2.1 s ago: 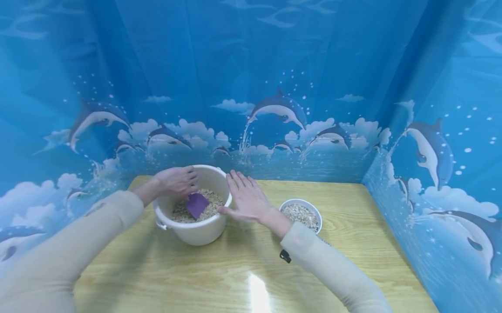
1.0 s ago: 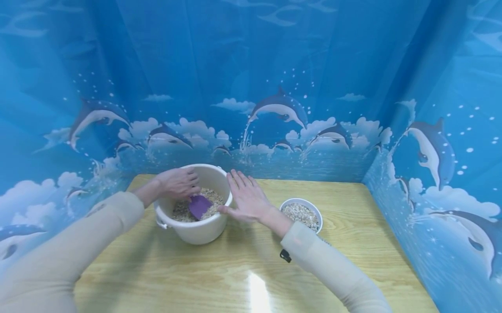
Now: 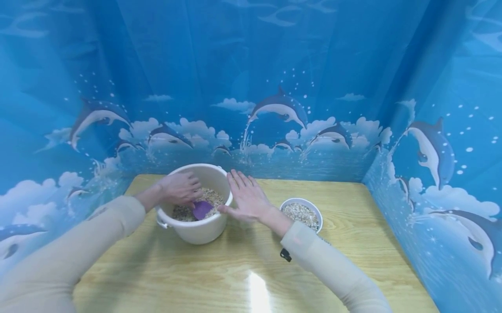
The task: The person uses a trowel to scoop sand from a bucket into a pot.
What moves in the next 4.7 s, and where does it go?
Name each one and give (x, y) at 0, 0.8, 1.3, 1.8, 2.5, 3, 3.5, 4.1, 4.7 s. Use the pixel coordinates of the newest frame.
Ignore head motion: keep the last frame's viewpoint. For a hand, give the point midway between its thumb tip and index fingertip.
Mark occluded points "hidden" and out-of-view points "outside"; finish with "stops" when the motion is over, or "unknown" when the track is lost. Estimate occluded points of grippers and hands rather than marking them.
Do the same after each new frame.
purple plastic trowel: (202, 209) (204, 209) (206, 207) (206, 206) (207, 202) (206, 200) (202, 196) stops
left hand: (195, 202) (195, 201) (195, 198) (194, 198) (192, 194) (191, 192) (185, 189) stops

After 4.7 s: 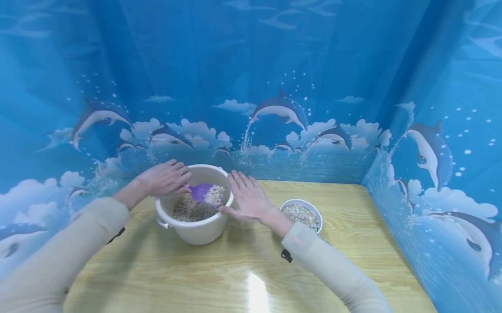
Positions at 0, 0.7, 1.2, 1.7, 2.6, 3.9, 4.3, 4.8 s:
purple plastic trowel: (204, 193) (208, 190) (214, 189) (222, 190) (241, 192) (266, 199) (277, 200) (282, 206)
left hand: (185, 187) (189, 184) (195, 184) (203, 183) (222, 185) (249, 191) (260, 191) (265, 196)
right hand: (222, 190) (234, 191) (250, 195) (267, 203) (291, 213) (306, 218) stops

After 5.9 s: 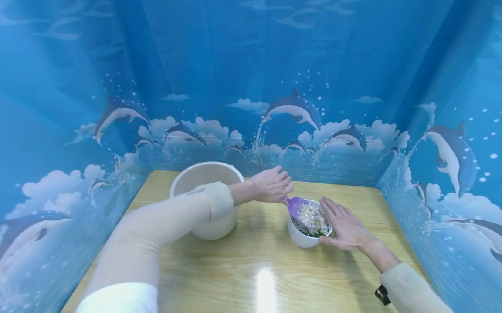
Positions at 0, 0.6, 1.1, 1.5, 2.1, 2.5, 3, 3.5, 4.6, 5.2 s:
purple plastic trowel: (298, 209) (299, 211) (297, 211) (297, 212) (296, 210) (295, 207) (293, 203) (290, 200) (292, 197) (282, 191)
left hand: (285, 197) (287, 199) (286, 199) (286, 200) (284, 197) (282, 194) (281, 190) (279, 187) (275, 185) (262, 182)

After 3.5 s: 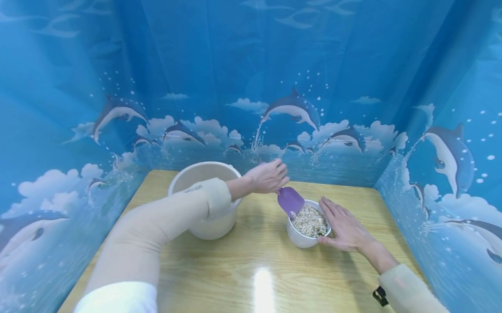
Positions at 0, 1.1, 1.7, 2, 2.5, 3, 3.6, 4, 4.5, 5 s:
purple plastic trowel: (289, 200) (291, 197) (281, 191) (275, 189) (265, 184) (249, 183) (235, 183) (227, 183) (219, 185) (216, 186)
left hand: (278, 187) (274, 185) (261, 182) (256, 180) (243, 177) (227, 179) (212, 180) (204, 179) (195, 182) (193, 182)

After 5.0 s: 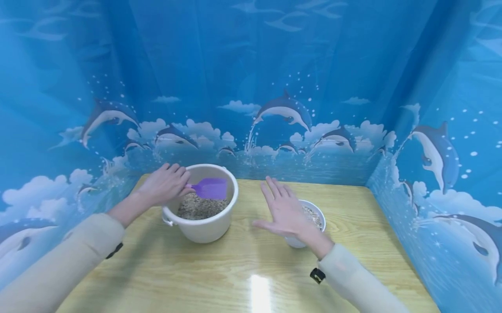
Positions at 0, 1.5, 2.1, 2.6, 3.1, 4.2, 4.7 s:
purple plastic trowel: (209, 189) (205, 191) (203, 191) (202, 191) (199, 188) (198, 192) (200, 194)
right hand: (255, 201) (227, 195) stops

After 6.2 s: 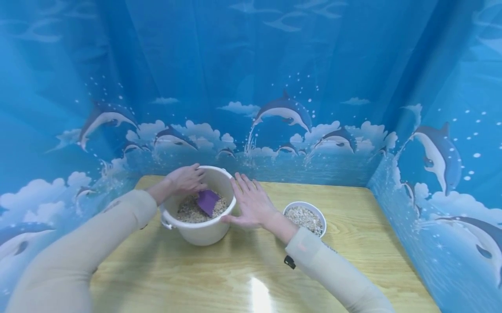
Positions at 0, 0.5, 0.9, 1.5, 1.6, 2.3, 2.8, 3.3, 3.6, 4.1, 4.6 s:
left hand: (199, 192) (200, 197) (204, 198) (203, 200) (203, 199) (199, 196) (191, 192) stops

